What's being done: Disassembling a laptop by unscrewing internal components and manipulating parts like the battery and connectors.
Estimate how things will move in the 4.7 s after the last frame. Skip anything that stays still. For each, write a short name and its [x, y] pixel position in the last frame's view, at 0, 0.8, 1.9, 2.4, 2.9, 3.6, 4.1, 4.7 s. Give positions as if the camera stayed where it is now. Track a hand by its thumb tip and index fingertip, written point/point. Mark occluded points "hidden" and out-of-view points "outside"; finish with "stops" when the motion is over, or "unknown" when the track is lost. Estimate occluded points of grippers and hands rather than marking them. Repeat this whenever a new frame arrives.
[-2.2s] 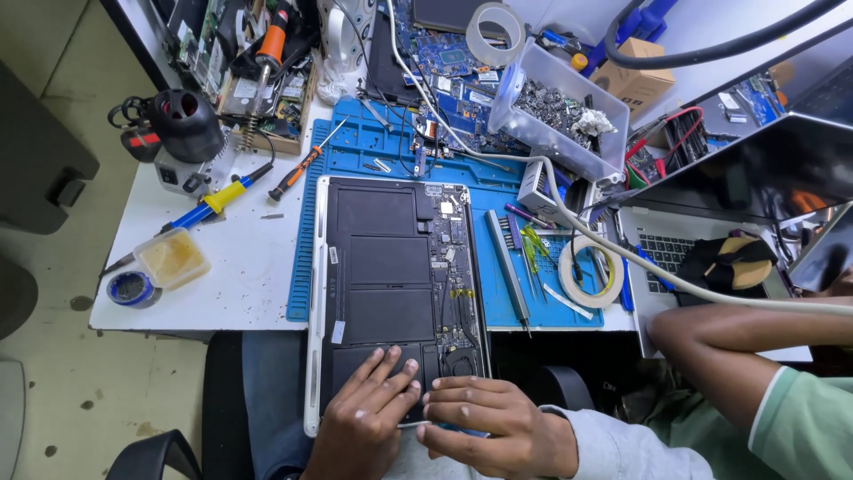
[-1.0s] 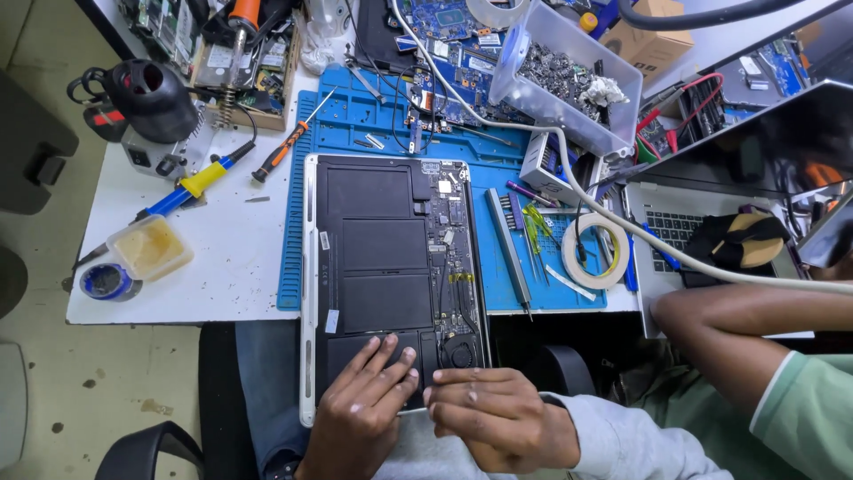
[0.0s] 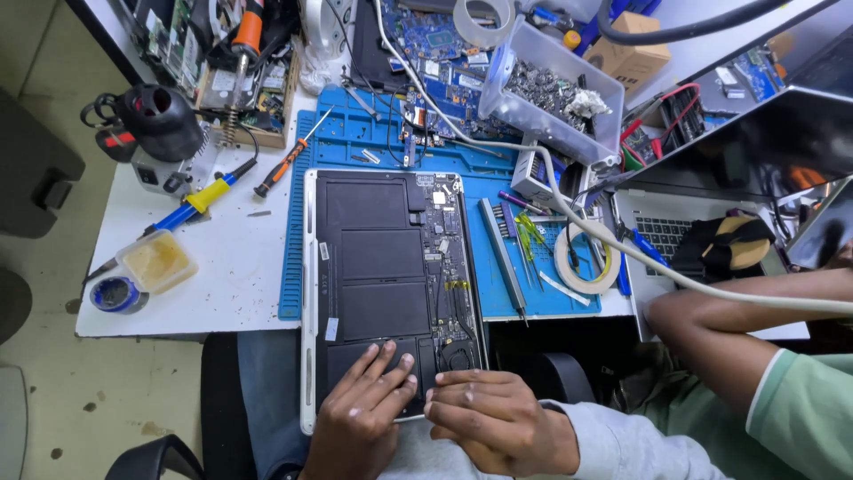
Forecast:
small blue-handled screwdriver: hidden hidden hidden [429, 410] [435, 405] hidden hidden [483, 443]
left hand: [381, 397]/[418, 378] [394, 396]/[417, 376] [372, 372]/[381, 361] [370, 369]/[378, 369] [376, 369]/[380, 374] [407, 363]/[404, 367] [404, 367]/[407, 367] [403, 374]/[413, 367]
right hand: [430, 429]/[426, 414] [423, 442]/[421, 415] [424, 427]/[413, 414] [417, 421]/[422, 390] [431, 427]/[428, 412] [495, 470]/outside [481, 472]/[482, 479] [470, 454]/[443, 455]

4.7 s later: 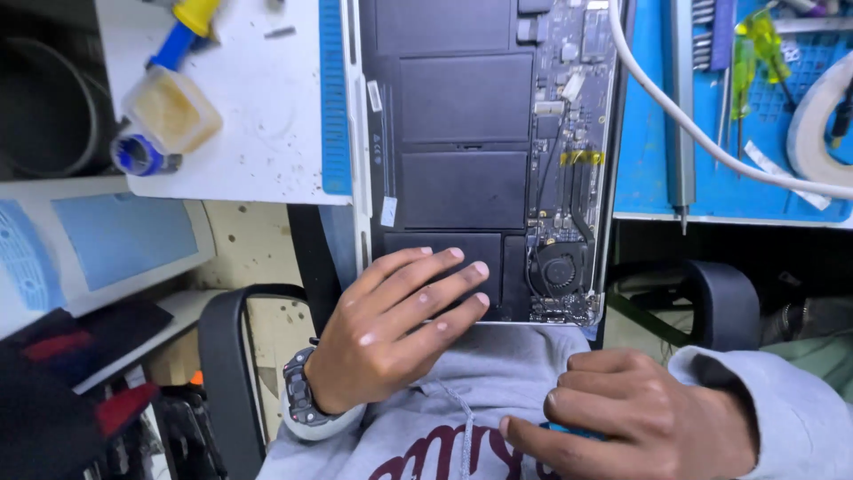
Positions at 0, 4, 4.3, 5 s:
left hand: [466, 313]/[486, 299] outside outside outside

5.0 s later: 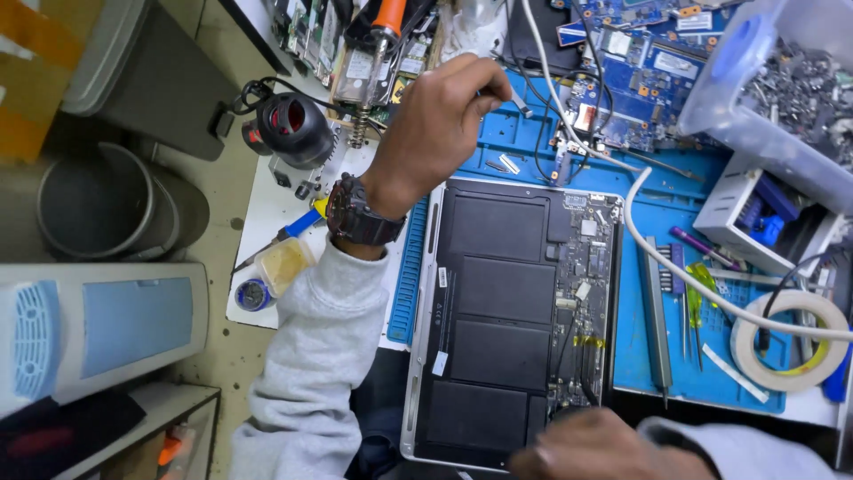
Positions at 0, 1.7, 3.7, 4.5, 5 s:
small blue-handled screwdriver: hidden [496, 152] [519, 129] [551, 99] [542, 96]
left hand: [494, 96]/[505, 98] [447, 191]/[465, 167] [421, 185]/[452, 181] [425, 185]/[453, 176] [412, 173]/[442, 160]
right hand: outside [483, 99]/[478, 135] [512, 69]/[520, 95] [546, 48]/[550, 61] [537, 58]/[527, 53]

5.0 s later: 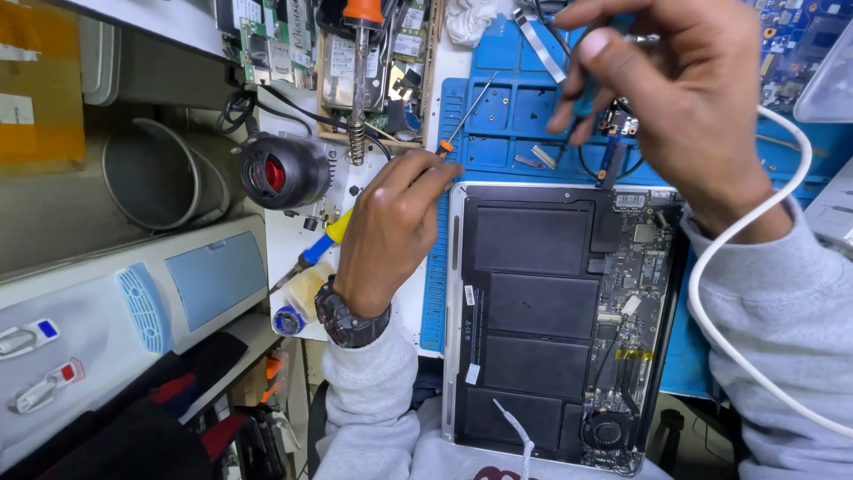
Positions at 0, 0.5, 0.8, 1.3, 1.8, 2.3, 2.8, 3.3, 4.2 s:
small blue-handled screwdriver: [584, 96] [477, 159] [471, 162] [493, 149] [501, 151] [496, 155] [493, 158] [473, 192] [482, 179]
left hand: [425, 187]/[458, 168] [422, 180]/[439, 167] [429, 184]/[437, 171] [460, 205]/[452, 182] [459, 196]/[451, 195] [462, 197]/[451, 198] [462, 198]/[451, 200] [456, 203]/[451, 203] [460, 203]/[438, 211]
right hand: [576, 40]/[562, 30] [475, 150]/[488, 135] [473, 146]/[489, 132] [506, 116]/[525, 105] [515, 106]/[532, 102] [506, 123]/[519, 113] [503, 128]/[522, 115] [483, 190]/[479, 187] [455, 184]/[481, 154]

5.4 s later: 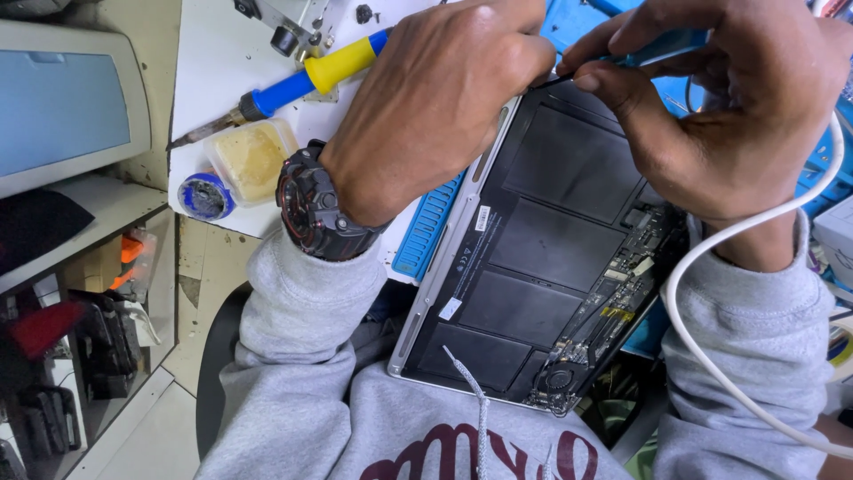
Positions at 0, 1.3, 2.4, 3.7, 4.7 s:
small blue-handled screwdriver: [637, 55] [631, 64] [637, 61] [634, 69] [639, 73]
left hand: [524, 55]/[492, 92] [515, 58]/[497, 88] [521, 52]/[508, 85] stops
right hand: [579, 55]/[636, 47] [573, 47]/[622, 49] [581, 37]/[625, 47] [582, 49]/[604, 66] [584, 51]/[605, 71]

